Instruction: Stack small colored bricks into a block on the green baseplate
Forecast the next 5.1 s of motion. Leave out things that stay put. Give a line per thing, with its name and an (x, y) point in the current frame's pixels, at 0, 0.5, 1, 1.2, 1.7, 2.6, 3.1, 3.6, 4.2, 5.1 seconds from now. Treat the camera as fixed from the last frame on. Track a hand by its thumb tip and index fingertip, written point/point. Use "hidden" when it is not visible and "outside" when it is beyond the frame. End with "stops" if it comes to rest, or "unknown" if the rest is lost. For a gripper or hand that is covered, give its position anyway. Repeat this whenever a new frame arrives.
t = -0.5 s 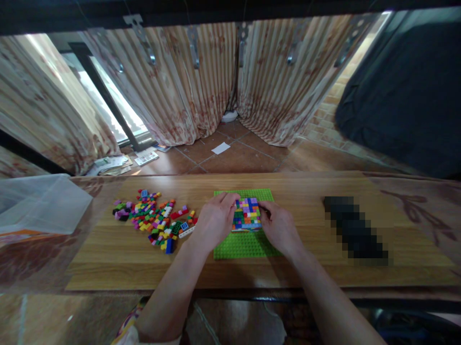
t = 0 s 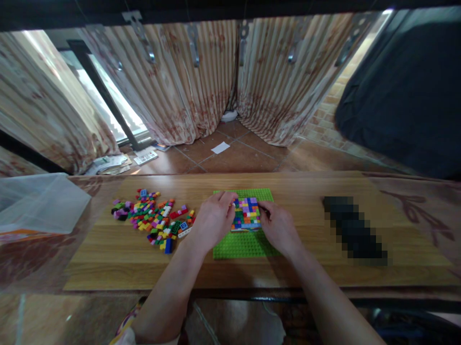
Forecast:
left hand: (232, 206)/(238, 200) (231, 207)/(239, 201) (233, 207)/(241, 202) (231, 204)/(238, 198) (231, 199)/(233, 194) (237, 201)/(236, 196) (248, 330)/(252, 322) unknown
right hand: (261, 209)/(252, 207) (261, 210)/(252, 207) (261, 210)/(252, 207) (262, 210)/(252, 207) (261, 210)/(252, 209) (268, 202)/(262, 201) (274, 189)/(271, 185) (253, 236)/(252, 225) (195, 233)/(189, 227) (173, 235)/(174, 225)

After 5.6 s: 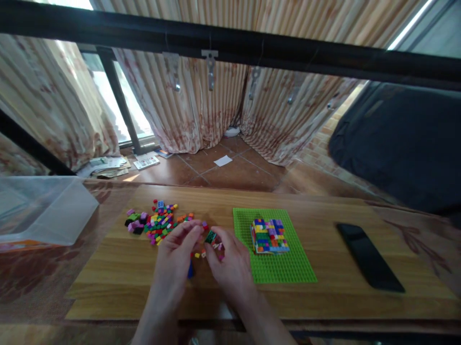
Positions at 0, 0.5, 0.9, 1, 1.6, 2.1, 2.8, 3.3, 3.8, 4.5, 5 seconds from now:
dark green brick: (210, 237) (240, 235) (258, 237) (260, 238) (263, 232) stops
left hand: (205, 227)/(201, 224) (251, 238)/(248, 231) (264, 241)/(261, 232) (266, 241)/(263, 232) (261, 245)/(263, 234) (261, 247)/(261, 231) (260, 247)/(260, 234) (261, 249)/(261, 230) (260, 248)/(262, 229) (191, 221)/(190, 217) (181, 225)/(180, 220)
right hand: (211, 244)/(208, 230) (250, 242)/(241, 227) (264, 243)/(257, 234) (266, 243)/(258, 235) (272, 234)/(265, 229) (274, 233)/(268, 227) (270, 225)/(277, 217) (269, 224)/(277, 217) (278, 225)/(278, 219) (241, 255)/(234, 251) (227, 261)/(221, 256)

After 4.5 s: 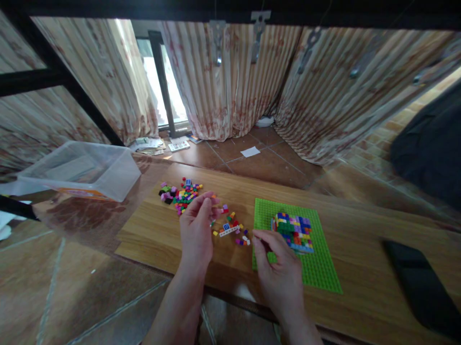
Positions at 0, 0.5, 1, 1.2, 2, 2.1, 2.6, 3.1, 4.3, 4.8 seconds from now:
small purple brick: (238, 242) (238, 242) (239, 235) (248, 237) (303, 229) (302, 232) (292, 229) (292, 231) hidden (295, 228)
small pink-purple brick: hidden hidden (242, 236) (246, 235) (261, 231) stops
left hand: (215, 198)/(214, 195) (206, 200)/(204, 196) (231, 212)/(233, 211) (251, 230)/(253, 231) (265, 231)/(264, 234) (267, 234)/(267, 236) (267, 237)/(268, 239) (264, 238)/(267, 238) (265, 237)/(269, 237) (266, 233)/(269, 235)
right hand: (259, 241)/(252, 236) (243, 245)/(237, 238) (245, 239)/(239, 237) (250, 238)/(244, 236) (307, 236)/(301, 227) (309, 236)/(304, 229) (297, 233)/(291, 231) (300, 234)/(298, 228) (295, 228)/(305, 217) (307, 228)/(306, 219)

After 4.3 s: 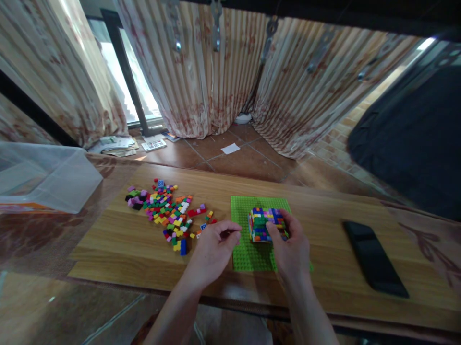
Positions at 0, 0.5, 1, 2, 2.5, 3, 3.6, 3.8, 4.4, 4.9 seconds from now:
small pink-purple brick: (240, 231) (241, 229) (245, 230) (255, 229) (253, 229) (254, 228) (253, 229) (253, 230) (257, 228) (257, 228)
left hand: (242, 235)/(246, 234) (242, 231)/(246, 232) (246, 232)/(249, 230) (252, 230)/(256, 232) (250, 231)/(254, 232) (250, 232)/(255, 234) (250, 234)/(255, 237) (250, 235)/(256, 238) (198, 226)/(206, 226) (202, 234)/(209, 228)
right hand: (270, 221)/(279, 209) (280, 220)/(280, 212) (280, 222)/(277, 217) (267, 231)/(268, 222) (269, 232)/(270, 223) (263, 229)/(273, 217) (259, 227)/(270, 214) (259, 227)/(270, 214) (252, 234)/(267, 211) (250, 233)/(262, 215)

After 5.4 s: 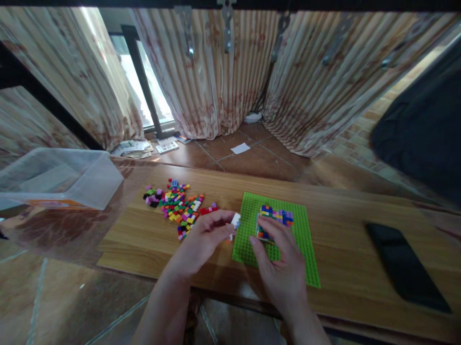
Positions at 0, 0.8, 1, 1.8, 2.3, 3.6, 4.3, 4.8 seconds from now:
light blue square brick: (236, 219) (302, 221) (287, 223) (264, 224) stops
long white brick: (233, 228) (220, 219) (215, 219) (204, 225) stops
left hand: (240, 228)/(243, 220) (218, 218)/(223, 218) (209, 217)/(213, 217) (253, 237)/(262, 224) (256, 241)/(267, 225) (211, 216)/(217, 209) (218, 227)/(229, 221) (221, 223)/(225, 221)
right hand: (256, 239)/(257, 223) (298, 225)/(299, 220) (288, 226)/(288, 221) (271, 228)/(272, 216) (271, 231)/(265, 223) (277, 236)/(277, 227) stops

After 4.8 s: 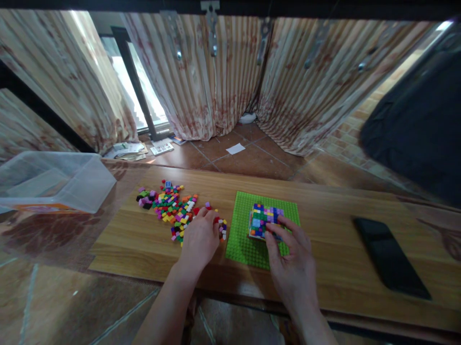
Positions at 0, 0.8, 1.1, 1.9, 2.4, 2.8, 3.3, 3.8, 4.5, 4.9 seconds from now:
small red brick: hidden (253, 234) (252, 241) (242, 223) (243, 224) (243, 226) (247, 229) (248, 229) (255, 228) (257, 231)
small red brick: hidden (257, 233) (257, 241) hidden hidden hidden hidden hidden (259, 228) (267, 229)
left hand: (215, 222)/(219, 221) (255, 241)/(260, 235) (260, 247)/(262, 242) (249, 229)/(247, 224) (249, 231)/(247, 225) (250, 232)/(250, 227) (252, 234)/(255, 229) (252, 234)/(256, 230) (260, 233)/(262, 226) (261, 235)/(265, 227)
right hand: (270, 234)/(268, 227) (260, 240)/(255, 235) (260, 245)/(255, 240) (268, 228)/(262, 224) (267, 228)/(265, 227) (266, 229)/(263, 228) (264, 231)/(261, 227) (264, 231)/(260, 227) (263, 234)/(262, 226) (270, 232)/(267, 229)

